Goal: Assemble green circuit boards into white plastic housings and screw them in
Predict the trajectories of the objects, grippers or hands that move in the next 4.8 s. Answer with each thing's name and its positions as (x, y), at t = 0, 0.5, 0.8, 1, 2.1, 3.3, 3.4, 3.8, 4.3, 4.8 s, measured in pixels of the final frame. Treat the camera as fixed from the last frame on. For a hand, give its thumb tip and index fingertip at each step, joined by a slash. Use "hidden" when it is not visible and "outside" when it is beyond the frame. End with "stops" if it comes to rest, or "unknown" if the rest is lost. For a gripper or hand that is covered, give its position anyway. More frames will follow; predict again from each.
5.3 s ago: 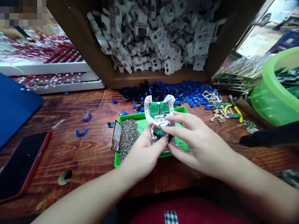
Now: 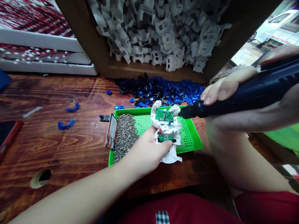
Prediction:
white plastic housing with green circuit boards: (167, 130) (170, 133) (166, 128) (156, 124) (158, 123) (159, 125) (159, 125) (158, 125) (156, 124) (155, 122)
dark blue electric screwdriver: hidden hidden hidden (243, 89) (240, 81) hidden hidden (212, 110) (223, 92) (229, 83)
left hand: (178, 142)/(174, 130) (182, 144)/(178, 127) (176, 140)/(173, 126) (170, 135)/(172, 122) (172, 130)/(169, 119) (170, 133)/(170, 118) (170, 133)/(169, 119) (171, 134)/(169, 121) (170, 133)/(171, 121) (168, 131)/(169, 117)

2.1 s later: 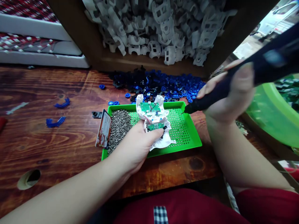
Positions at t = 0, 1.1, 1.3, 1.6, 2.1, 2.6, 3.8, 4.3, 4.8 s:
white plastic housing with green circuit boards: (154, 120) (156, 122) (155, 122) (154, 123) (152, 121) (151, 119) (161, 124) (159, 124) (155, 122)
dark blue electric screwdriver: (248, 73) hidden hidden hidden (229, 85) (234, 75) hidden hidden hidden
left hand: (169, 128)/(167, 116) (167, 131)/(167, 115) (167, 131)/(167, 116) (168, 132)/(166, 118) (167, 131)/(169, 118) (165, 129)/(166, 113) (173, 134)/(172, 122) (169, 135)/(170, 123) (169, 130)/(164, 117)

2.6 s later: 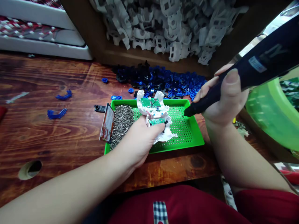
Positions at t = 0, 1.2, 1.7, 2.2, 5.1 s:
white plastic housing with green circuit boards: (155, 115) (165, 121) (163, 121) (159, 118) (158, 117)
dark blue electric screwdriver: (248, 72) hidden hidden hidden (257, 88)
left hand: (169, 125)/(171, 110) (177, 131)/(176, 119) (173, 132)/(173, 120) (173, 127)/(167, 114) (173, 126)/(168, 112)

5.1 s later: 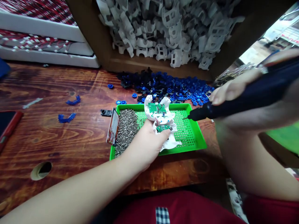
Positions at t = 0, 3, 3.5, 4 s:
left hand: (176, 129)/(171, 116) (174, 133)/(180, 120) (175, 133)/(183, 119) (177, 131)/(172, 117)

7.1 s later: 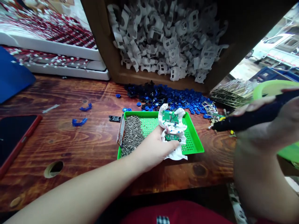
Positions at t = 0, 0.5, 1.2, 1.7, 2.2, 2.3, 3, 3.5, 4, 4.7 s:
dark blue electric screwdriver: (261, 114) (297, 150) stops
left hand: (183, 142)/(179, 128) (185, 144)/(179, 127) (183, 143)/(180, 124) (182, 139)/(179, 122) (184, 135)/(178, 124) (182, 135)/(177, 123) (183, 140)/(179, 125) (181, 140)/(178, 122) (181, 148)/(181, 128) (179, 146)/(176, 128)
right hand: outside/(279, 92) (203, 146)/(207, 139) (176, 132)/(174, 128) (179, 134)/(177, 128) (185, 128)/(184, 123) (184, 129)/(179, 124) (182, 136)/(175, 128) (183, 134)/(178, 129) (190, 136)/(185, 134) (194, 146)/(198, 121)

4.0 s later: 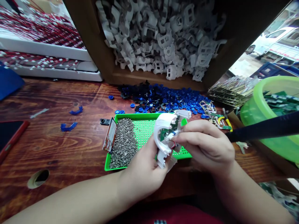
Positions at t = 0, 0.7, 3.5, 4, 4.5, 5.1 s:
green circuit board: hidden hidden hidden (225, 167) (211, 165) (205, 161)
right hand: (182, 143)/(175, 141) (186, 155)/(190, 126) outside (243, 181)/(229, 170) (208, 170)/(214, 165) (210, 174)/(212, 172)

